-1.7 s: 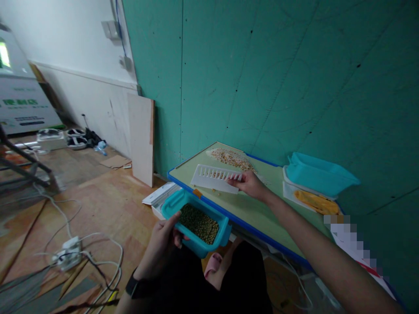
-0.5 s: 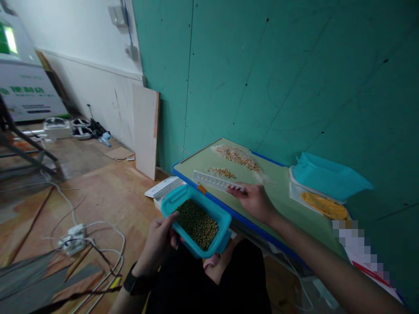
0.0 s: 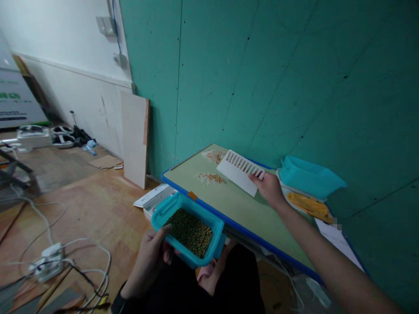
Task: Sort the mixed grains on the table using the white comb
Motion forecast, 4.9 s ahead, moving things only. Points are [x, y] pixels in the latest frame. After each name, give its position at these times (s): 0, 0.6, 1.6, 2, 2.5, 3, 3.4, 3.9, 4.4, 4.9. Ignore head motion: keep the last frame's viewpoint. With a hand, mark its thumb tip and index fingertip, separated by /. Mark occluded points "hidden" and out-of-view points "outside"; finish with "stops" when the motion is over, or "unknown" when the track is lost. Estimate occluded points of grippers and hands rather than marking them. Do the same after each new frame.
white slotted plastic comb: [240, 172] [236, 173] [231, 177] [229, 179] [227, 181] [228, 181] [229, 179] [228, 181] [219, 196] [214, 174]
right hand: [247, 174]/[248, 177] [245, 173]/[245, 176] [239, 176]/[240, 178] [237, 178]/[238, 180] [236, 180]/[238, 182] [237, 180]/[240, 183] [238, 180]/[242, 183] [238, 183]/[241, 185] [228, 206]/[227, 208] [223, 181]/[224, 187]

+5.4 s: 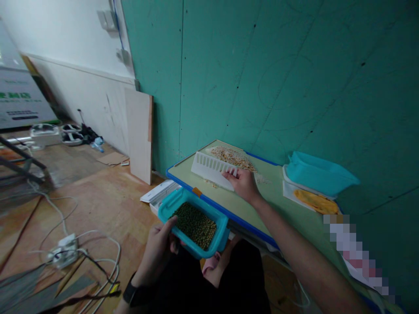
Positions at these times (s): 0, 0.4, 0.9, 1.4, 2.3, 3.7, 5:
white slotted plastic comb: [213, 170] [216, 171] [214, 173] [213, 174] [207, 183] [203, 169] [199, 172]
right hand: [223, 172]/[228, 180] [224, 173]/[229, 180] [223, 175]/[225, 180] [222, 176]/[223, 180] [216, 187]/[216, 190] [211, 170]/[214, 174] [206, 172]/[210, 176]

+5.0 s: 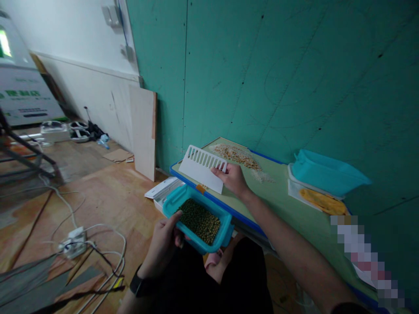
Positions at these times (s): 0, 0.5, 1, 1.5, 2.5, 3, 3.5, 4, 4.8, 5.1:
white slotted plastic comb: [204, 169] [202, 170] [201, 172] [186, 181] [222, 179] [237, 162] [229, 149] [219, 158] [213, 160] [212, 161]
turquoise plastic tub of beans: [198, 220] [198, 220] [198, 219] [196, 219] [196, 221] [197, 220] [197, 220] [195, 221] [188, 221] [192, 220]
left hand: [183, 210]/[180, 239] [183, 211]/[179, 240] [183, 210]/[179, 239] [182, 210]/[177, 238] [179, 214]/[175, 242] [183, 214]/[179, 243] [182, 216]/[178, 245] [173, 215]/[174, 245] [172, 216]/[163, 233] [176, 213]/[166, 231]
right hand: [210, 169]/[214, 174] [210, 171]/[212, 175] [209, 174]/[210, 177] [201, 191]/[198, 189] [237, 190]/[231, 185] [246, 166]/[246, 166] [233, 151]/[235, 153] [225, 157]/[226, 157] [220, 158]/[222, 159] [218, 159]/[220, 160]

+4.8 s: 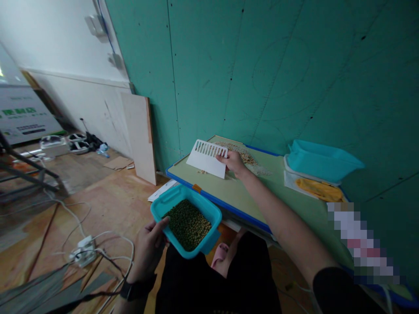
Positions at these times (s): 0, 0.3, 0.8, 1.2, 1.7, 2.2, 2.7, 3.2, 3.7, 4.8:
white slotted plastic comb: [208, 159] [206, 160] [202, 162] [203, 163] [218, 171] [223, 176] [239, 185] [245, 184] [245, 187] [215, 173]
left hand: [170, 217]/[163, 234] [173, 214]/[166, 232] [171, 215]/[166, 237] [164, 217]/[168, 239] [171, 221]/[172, 232] [171, 220]/[173, 230] [173, 221]/[176, 228] [174, 221]/[177, 231] [174, 221]/[176, 233] [173, 213]/[171, 221]
right hand: [214, 157]/[216, 157] [212, 158]/[215, 158] [208, 161]/[212, 161] [209, 167]/[213, 164] [224, 175]/[228, 173] [230, 178]/[234, 178] [246, 187]/[249, 186] [252, 187]/[255, 185] [251, 189]/[255, 189] [223, 173]/[228, 172]

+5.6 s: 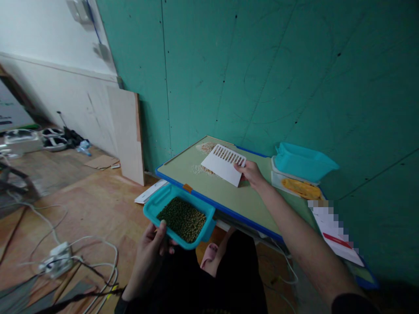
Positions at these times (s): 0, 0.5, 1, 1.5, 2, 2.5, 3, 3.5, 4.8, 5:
white slotted plastic comb: [224, 164] [221, 166] [216, 168] [213, 170] [211, 171] [213, 173] [221, 177] [225, 179] [212, 179] [227, 164]
right hand: [231, 165]/[234, 165] [228, 166]/[230, 166] [224, 168]/[227, 168] [220, 171]/[224, 170] [219, 173]/[223, 172] [221, 174]/[224, 173] [230, 177]/[234, 177] [233, 180]/[237, 180] [222, 180]/[226, 179] [234, 168]/[238, 166]

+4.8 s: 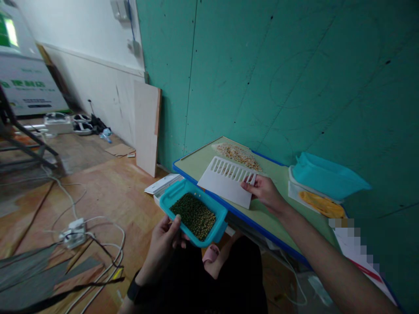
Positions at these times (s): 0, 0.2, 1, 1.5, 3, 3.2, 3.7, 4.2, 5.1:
white slotted plastic comb: [228, 181] [245, 167] [250, 174] [246, 174] [243, 175] [241, 176] [240, 176] [238, 177] [235, 178]
right hand: [240, 183]/[242, 182] [253, 172]/[256, 171] [259, 175]/[262, 176] [255, 176]/[258, 176] [252, 177]/[255, 176] [251, 177]/[253, 177] [251, 177]/[253, 177] [249, 179]/[251, 179] [247, 180]/[248, 180]

